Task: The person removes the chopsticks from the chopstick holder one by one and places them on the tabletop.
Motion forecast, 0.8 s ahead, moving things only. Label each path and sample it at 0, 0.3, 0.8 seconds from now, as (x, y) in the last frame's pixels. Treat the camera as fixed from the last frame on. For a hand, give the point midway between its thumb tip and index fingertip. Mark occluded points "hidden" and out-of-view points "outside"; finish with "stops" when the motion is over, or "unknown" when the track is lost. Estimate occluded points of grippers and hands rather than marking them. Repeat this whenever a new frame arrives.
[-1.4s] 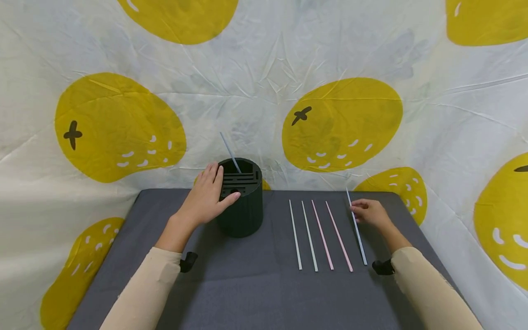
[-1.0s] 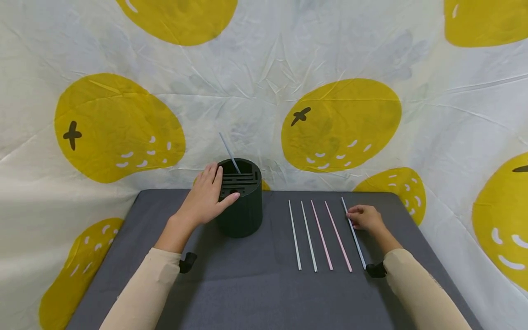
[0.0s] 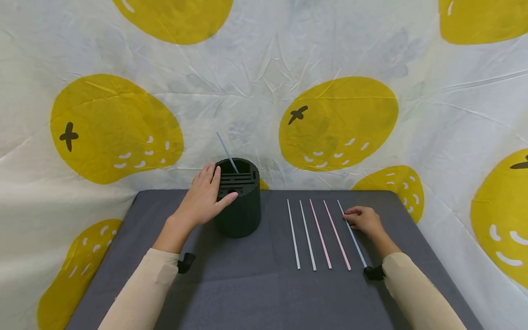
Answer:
right hand: (351, 216) (353, 213) (344, 190)

